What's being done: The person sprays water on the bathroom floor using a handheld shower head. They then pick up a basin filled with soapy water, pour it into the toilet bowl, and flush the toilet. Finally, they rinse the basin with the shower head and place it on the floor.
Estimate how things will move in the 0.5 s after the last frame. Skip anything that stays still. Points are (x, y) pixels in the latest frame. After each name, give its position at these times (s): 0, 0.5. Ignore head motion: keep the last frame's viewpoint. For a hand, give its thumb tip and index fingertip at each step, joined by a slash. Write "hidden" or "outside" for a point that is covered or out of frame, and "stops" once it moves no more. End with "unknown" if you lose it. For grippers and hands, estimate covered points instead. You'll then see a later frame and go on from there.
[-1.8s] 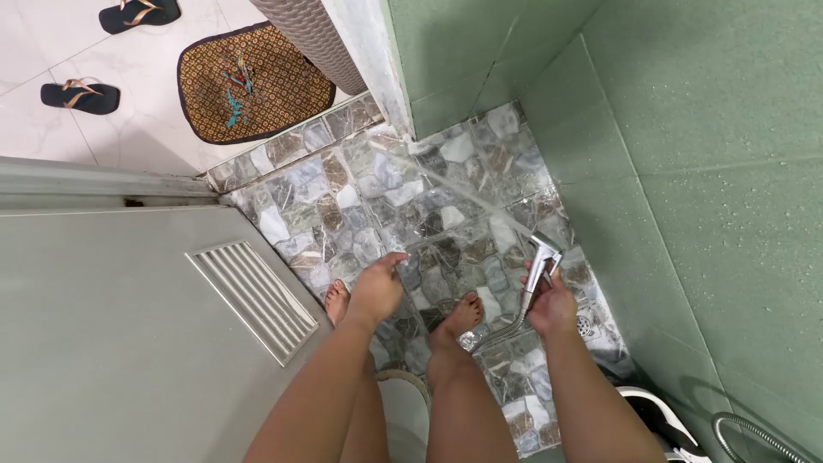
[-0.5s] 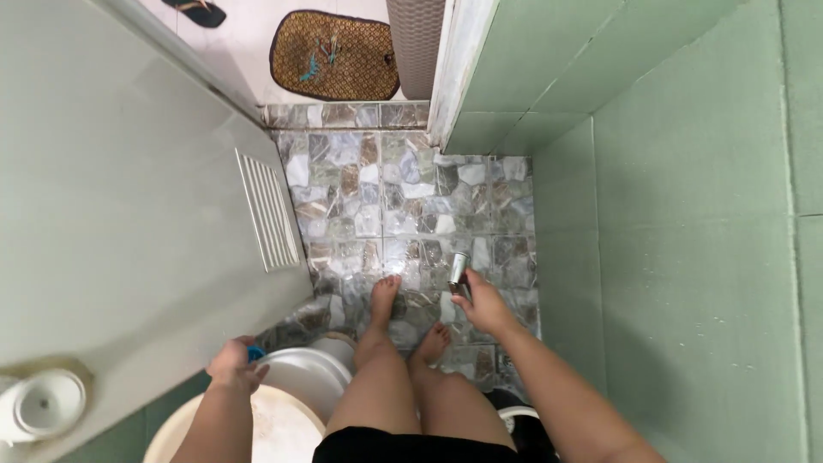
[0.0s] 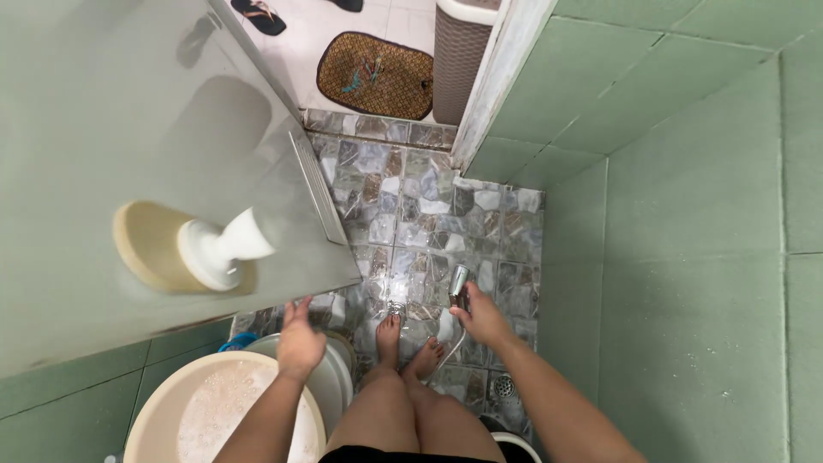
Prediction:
chrome handheld sprayer: (459, 286) (424, 328)
white door with vent: (167, 180) (364, 103)
left hand: (317, 334)/(308, 296) (386, 282)/(402, 258)
right hand: (451, 311)/(461, 291) (438, 351)/(431, 318)

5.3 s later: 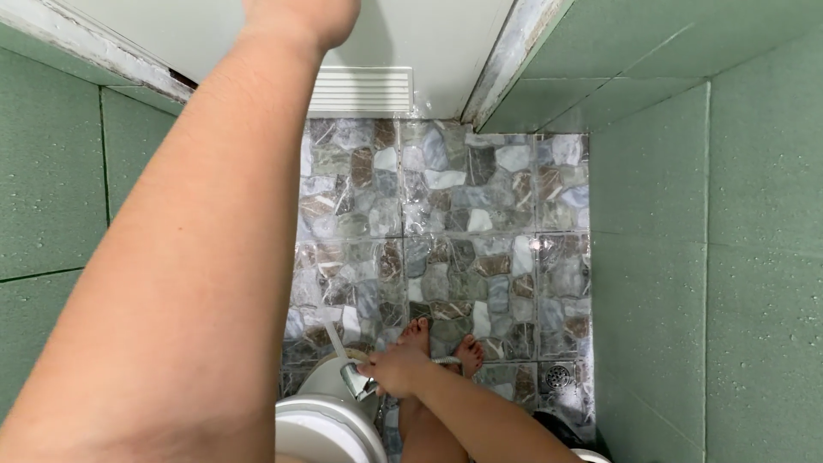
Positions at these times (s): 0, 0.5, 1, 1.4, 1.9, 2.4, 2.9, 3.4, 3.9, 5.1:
chrome handheld sprayer: (358, 381) (403, 373) (507, 316) (650, 359) (496, 392) (399, 435) outside outside outside (306, 445)
right hand: (384, 393)/(364, 368) (408, 382)/(400, 356) (508, 314)/(500, 299) (667, 363)/(642, 347) (510, 409)/(493, 390) (415, 447)/(405, 426) outside/(381, 456) outside outside (298, 457)/(308, 454)

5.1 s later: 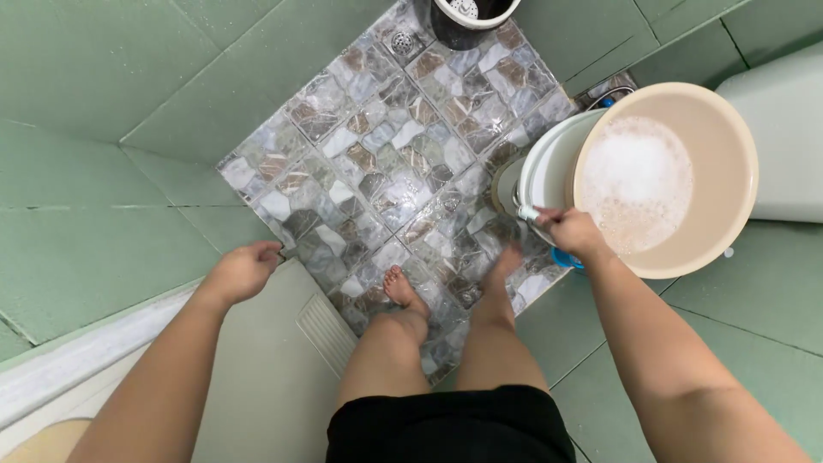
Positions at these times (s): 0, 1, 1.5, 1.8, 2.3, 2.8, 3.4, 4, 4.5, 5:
chrome handheld sprayer: (531, 217) (508, 212) (477, 208) (451, 182) (390, 147) (295, 136) outside (327, 17) outside (340, 15)
white door with vent: (244, 386) (244, 386) outside outside outside outside (362, 380) (509, 235) stops
left hand: (276, 257)/(280, 243) (308, 291)/(314, 263) (270, 426)/(254, 397) (252, 417)/(232, 395) (213, 302)/(199, 275) (207, 286)/(181, 287) (321, 210)/(305, 235) (322, 105)/(296, 110) (248, 152)/(203, 124) (195, 192)/(156, 155)
right hand: (539, 219)/(537, 211) (514, 207)/(504, 202) (476, 190)/(475, 200) (455, 172)/(451, 180) (397, 143)/(388, 140) (304, 125)/(292, 122) outside (345, 0)/(318, 10) outside (354, 12)/(342, 11)

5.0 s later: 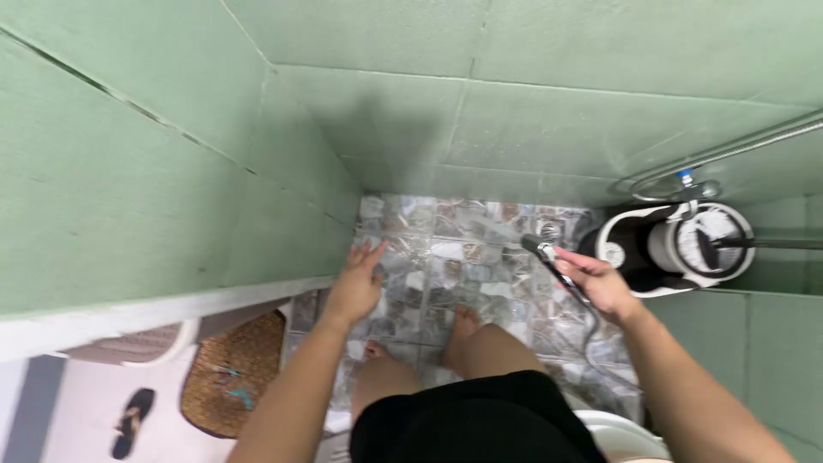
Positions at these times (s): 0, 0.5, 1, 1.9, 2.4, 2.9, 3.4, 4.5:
chrome handheld sprayer: (548, 258) (566, 265) (554, 275) (595, 300) (569, 269) (745, 258) outside outside
left hand: (375, 275)/(379, 239) (421, 271)/(420, 236) (430, 274)/(430, 246) (452, 222)/(465, 204) (456, 202)/(468, 187) (548, 192)/(565, 188) (661, 154)/(685, 152) (743, 167)/(770, 155)
right hand: (559, 269)/(550, 255) (577, 270)/(567, 256) (570, 279)/(560, 267) (603, 309)/(597, 301) (580, 285)/(574, 275) (750, 266)/(750, 256) outside outside

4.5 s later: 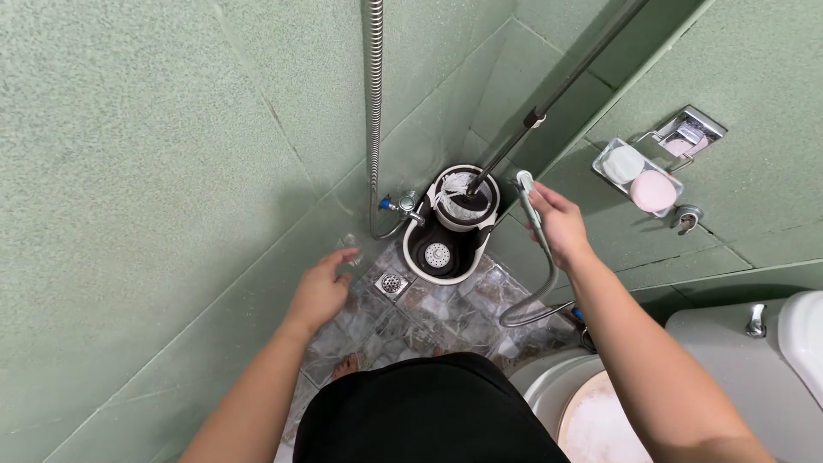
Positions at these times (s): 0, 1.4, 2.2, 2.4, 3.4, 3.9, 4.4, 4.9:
chrome handheld sprayer: (527, 195) (538, 318) outside outside outside outside outside outside
left hand: (346, 277)/(353, 249) (334, 304)/(352, 281) outside outside outside outside outside outside
right hand: (534, 193)/(533, 182) (541, 321)/(547, 312) outside outside outside outside outside outside

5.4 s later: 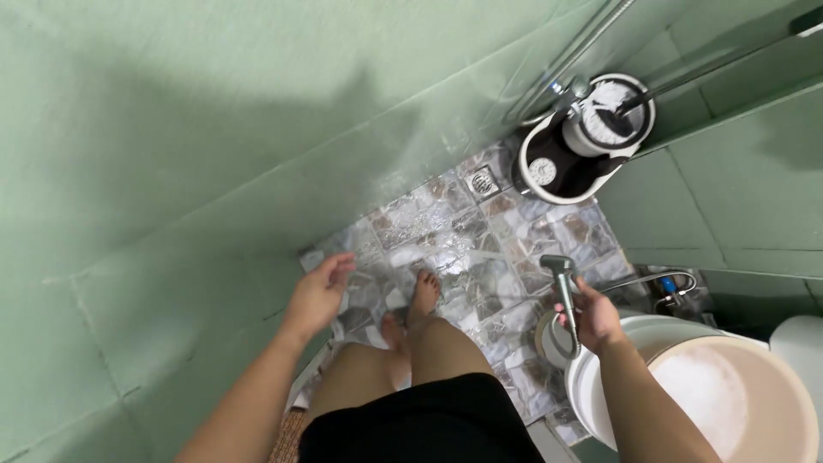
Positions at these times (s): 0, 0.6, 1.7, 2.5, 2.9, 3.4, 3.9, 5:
chrome handheld sprayer: (563, 283) (569, 253) (574, 340) (564, 324) (572, 336) (575, 330) (582, 340) (623, 392)
left hand: (344, 272)/(350, 255) (371, 250)/(380, 236) (394, 223)/(405, 216) (407, 220)/(421, 215) (416, 197)/(430, 184) (432, 207)/(448, 195) (367, 235)/(377, 222) (514, 245)/(531, 240)
right hand: (579, 279)/(560, 280) (587, 250)/(565, 249) (580, 341)/(573, 343) (574, 331)/(568, 322) (582, 340)/(575, 333) (588, 339)/(580, 328) (600, 344)/(585, 334) (636, 403)/(621, 393)

